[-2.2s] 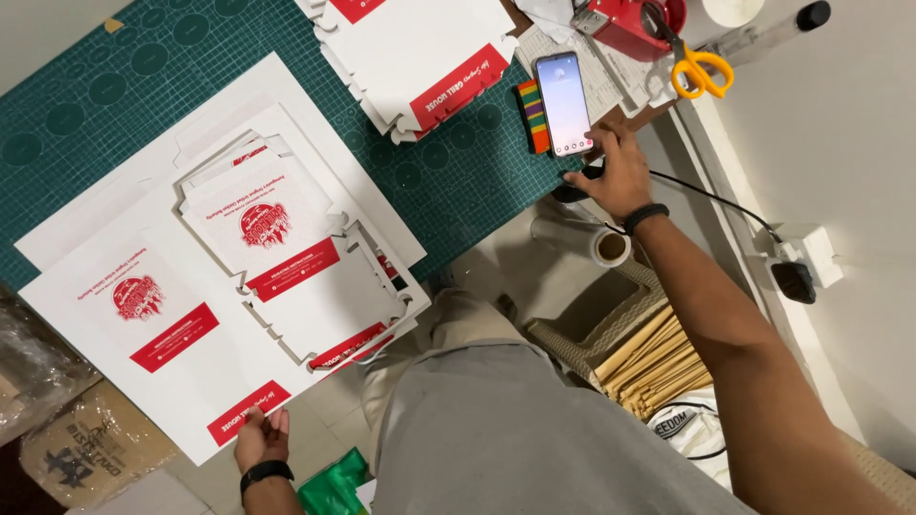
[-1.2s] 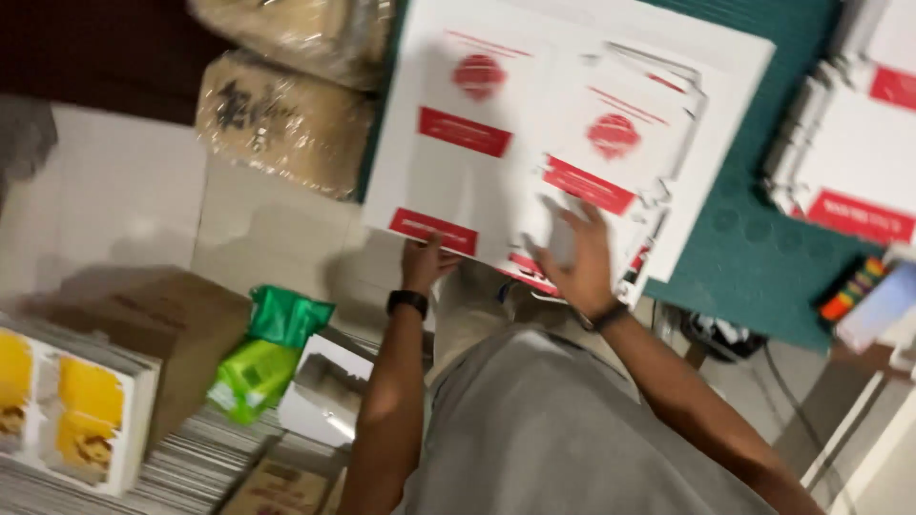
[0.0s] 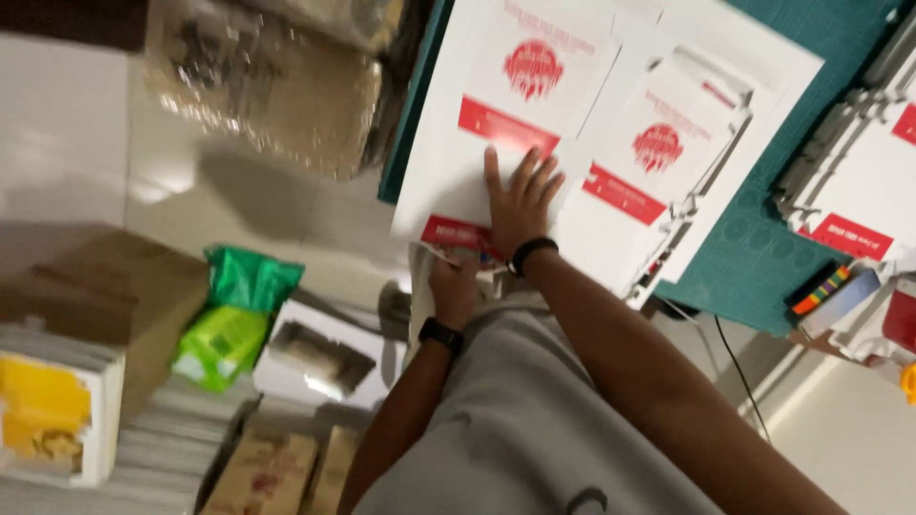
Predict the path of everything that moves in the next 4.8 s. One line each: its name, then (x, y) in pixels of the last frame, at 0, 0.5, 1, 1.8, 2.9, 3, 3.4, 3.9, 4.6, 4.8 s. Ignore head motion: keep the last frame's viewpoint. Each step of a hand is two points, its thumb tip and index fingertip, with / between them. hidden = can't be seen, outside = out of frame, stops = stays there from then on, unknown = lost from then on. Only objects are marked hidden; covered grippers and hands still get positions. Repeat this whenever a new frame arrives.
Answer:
stack of white die-cut cardboard frames: (571, 160) (572, 164) (575, 166) (591, 170) (591, 168) (593, 165) (622, 154) (610, 138) (591, 166) (645, 190)
stack of red and white box blanks: (508, 129) (508, 132) (509, 134) (518, 147) (526, 139) (527, 138) (517, 141) (513, 136) (505, 142) (496, 144)
left hand: (469, 264)/(461, 270) (399, 206)/(379, 200) (429, 126)/(416, 87) (477, 78)/(452, 68) (569, 173)/(568, 61) (573, 172)/(569, 60) (568, 173)/(553, 76) (566, 167)/(558, 62) (556, 202)/(560, 101) (551, 205)/(539, 117)
right hand: (499, 196)/(487, 151) (545, 211)/(558, 176) (597, 186)/(616, 168) (626, 96)/(630, 89) (638, 87)/(587, 104) (636, 90)/(589, 109) (641, 106)/(609, 140) (664, 69)/(601, 108) (634, 137)/(596, 149) (680, 162)/(627, 192)

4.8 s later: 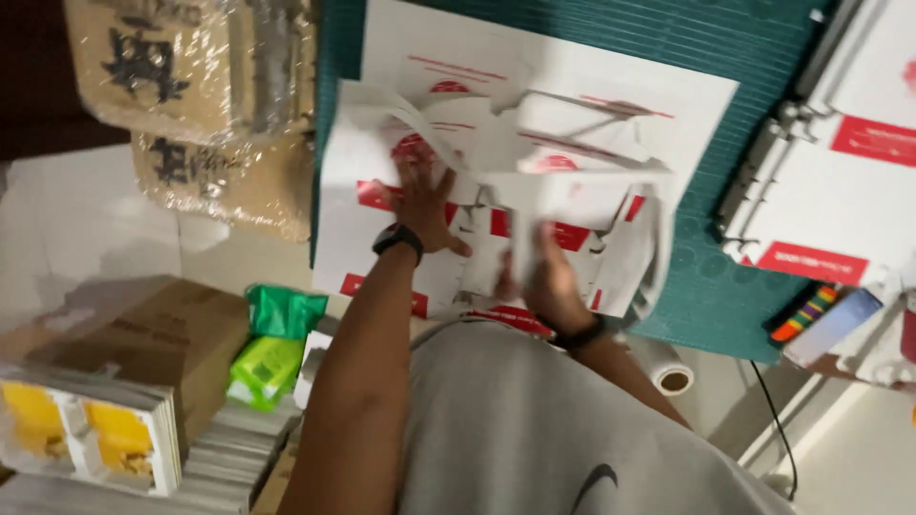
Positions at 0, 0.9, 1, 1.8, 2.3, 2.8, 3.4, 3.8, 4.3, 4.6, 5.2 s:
stack of white die-cut cardboard frames: (524, 250) (487, 213) (487, 214) (482, 218) (489, 214) (479, 222) (477, 223) (477, 222) (466, 210) (500, 233) (461, 226)
left hand: (470, 255)/(450, 171) (358, 120)/(329, 87) (373, 112)/(344, 79) (363, 117)/(342, 107) (365, 166)/(348, 173) (322, 114)/(354, 132) (322, 107)/(343, 147) (334, 131)/(332, 174) (300, 207)/(304, 244) (298, 290)/(309, 310) (284, 197)/(317, 221)
right hand: (553, 221)/(510, 252) (467, 172)/(461, 169) (456, 184)/(454, 180) (348, 145)/(354, 171) (372, 146)/(377, 155) (366, 154)/(364, 180) (342, 198)/(355, 220) (350, 201)/(355, 217) (366, 200)/(378, 213) (337, 192)/(353, 235) (343, 259)/(353, 278)

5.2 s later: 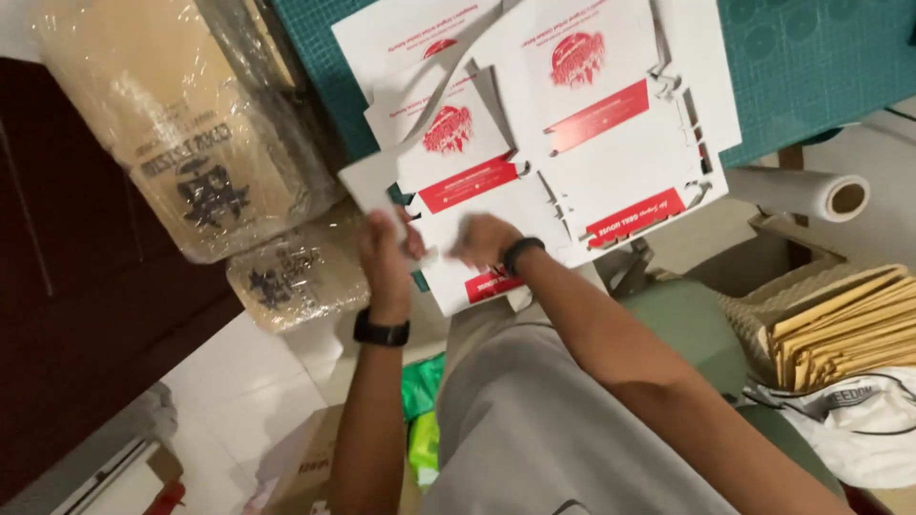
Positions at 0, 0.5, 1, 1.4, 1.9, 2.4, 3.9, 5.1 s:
stack of white die-cut cardboard frames: (532, 150) (577, 166) (542, 154) (542, 154) (549, 152) (549, 147) (540, 154) (539, 155)
stack of red and white box blanks: (467, 185) (485, 177) (474, 185) stops
left hand: (374, 209)/(411, 221) (429, 292)/(458, 306) (370, 172)/(323, 167) (492, 311)/(488, 315) (496, 280)/(497, 282) (481, 280)/(482, 288) (468, 295)/(464, 311) (466, 295)/(464, 290)
right hand: (450, 256)/(469, 268) (448, 276)/(468, 281) (445, 268)/(467, 276) (451, 271)/(473, 280) (500, 258)/(502, 257) (490, 278)/(509, 271) (447, 293)/(466, 278) (473, 290)/(484, 274)

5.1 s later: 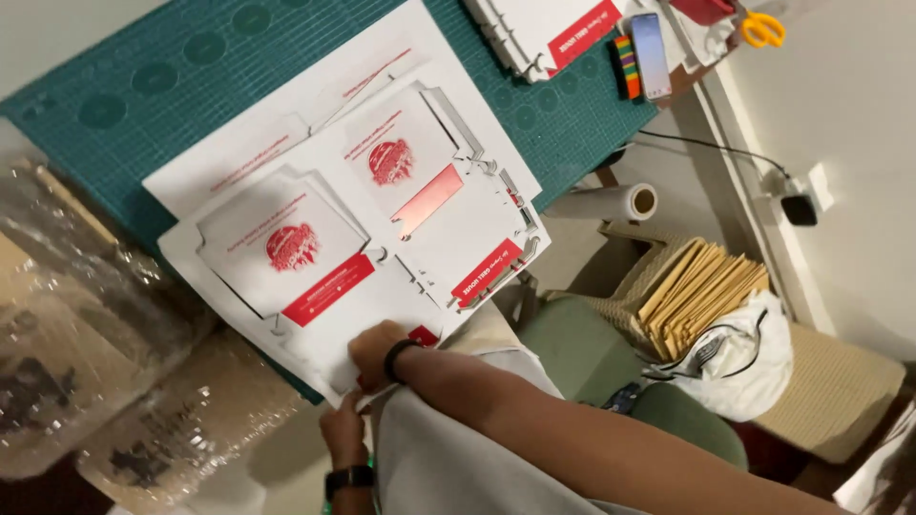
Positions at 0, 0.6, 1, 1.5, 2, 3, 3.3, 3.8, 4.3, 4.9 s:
left hand: (361, 391)/(359, 386) (360, 399)/(358, 405) (355, 406)/(304, 415) (445, 334)/(385, 267) (440, 333)/(383, 267) (437, 328)/(383, 265) (438, 329)/(385, 265) (354, 344)/(328, 323) (311, 350)/(259, 348) (291, 338)/(276, 312)
right hand: (361, 386)/(369, 365) (355, 365)/(363, 360) (479, 307)/(479, 322) (468, 304)/(438, 331) (456, 306)/(441, 339) (438, 308)/(444, 308) (452, 319)/(456, 300) (455, 306)/(462, 340) (454, 314)/(468, 354) (455, 311)/(469, 351)

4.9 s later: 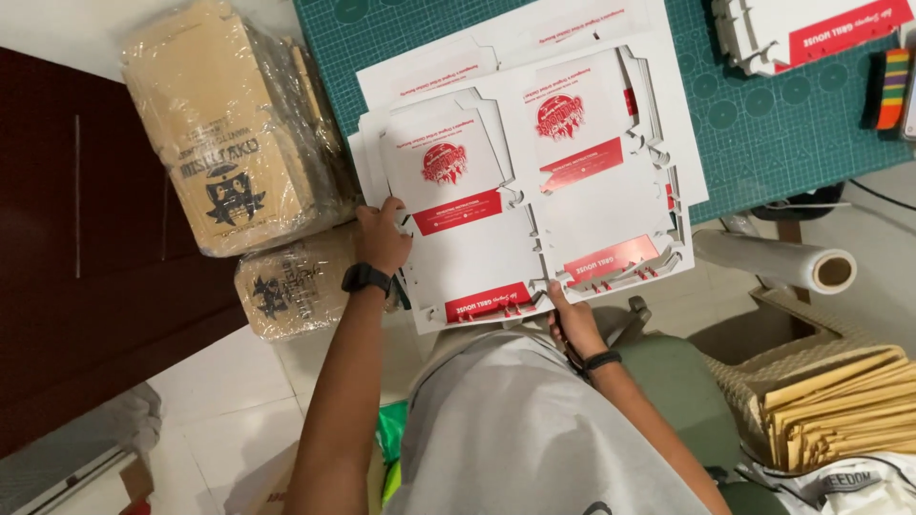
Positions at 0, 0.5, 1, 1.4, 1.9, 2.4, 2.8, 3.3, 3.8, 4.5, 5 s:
stack of white die-cut cardboard frames: (525, 189) (527, 191) (522, 191) (538, 179) (637, 186) (593, 264) (411, 474) outside outside outside outside
left hand: (404, 240)/(402, 212) (401, 234)/(401, 209) (400, 234)/(400, 202) (448, 216)/(463, 167) (623, 349)/(650, 253) (509, 475)/(492, 396) outside outside outside outside outside
right hand: (554, 280)/(550, 325) (555, 279)/(553, 323) (561, 305)/(546, 321) (675, 203)/(677, 187) (681, 174)/(672, 146) (744, 202)/(711, 169) (500, 271)/(463, 261) outside outside outside outside

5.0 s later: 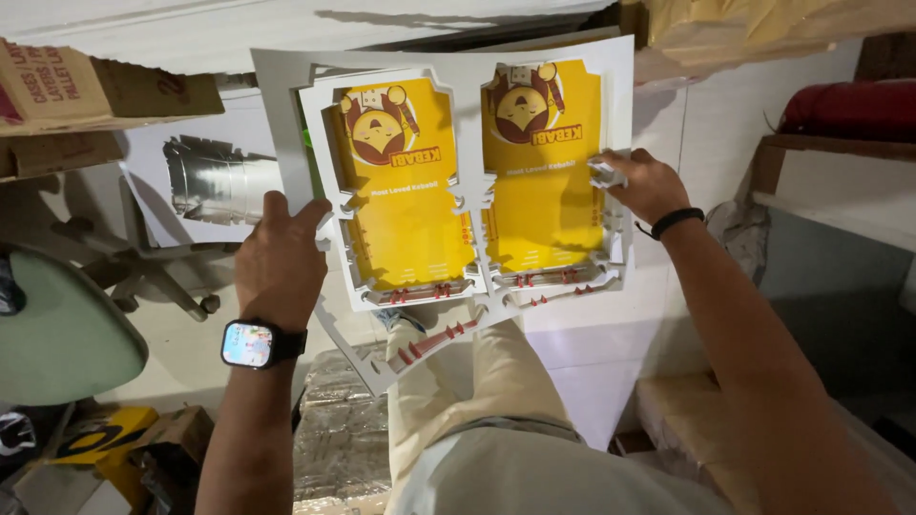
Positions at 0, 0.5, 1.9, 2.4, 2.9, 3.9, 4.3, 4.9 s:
stack of white die-cut cardboard frames: (474, 189) (471, 186) (451, 202) hidden hidden hidden hidden hidden
left hand: (299, 245)/(325, 216) (310, 225)/(331, 195) (317, 375)/(289, 375) outside outside outside outside outside

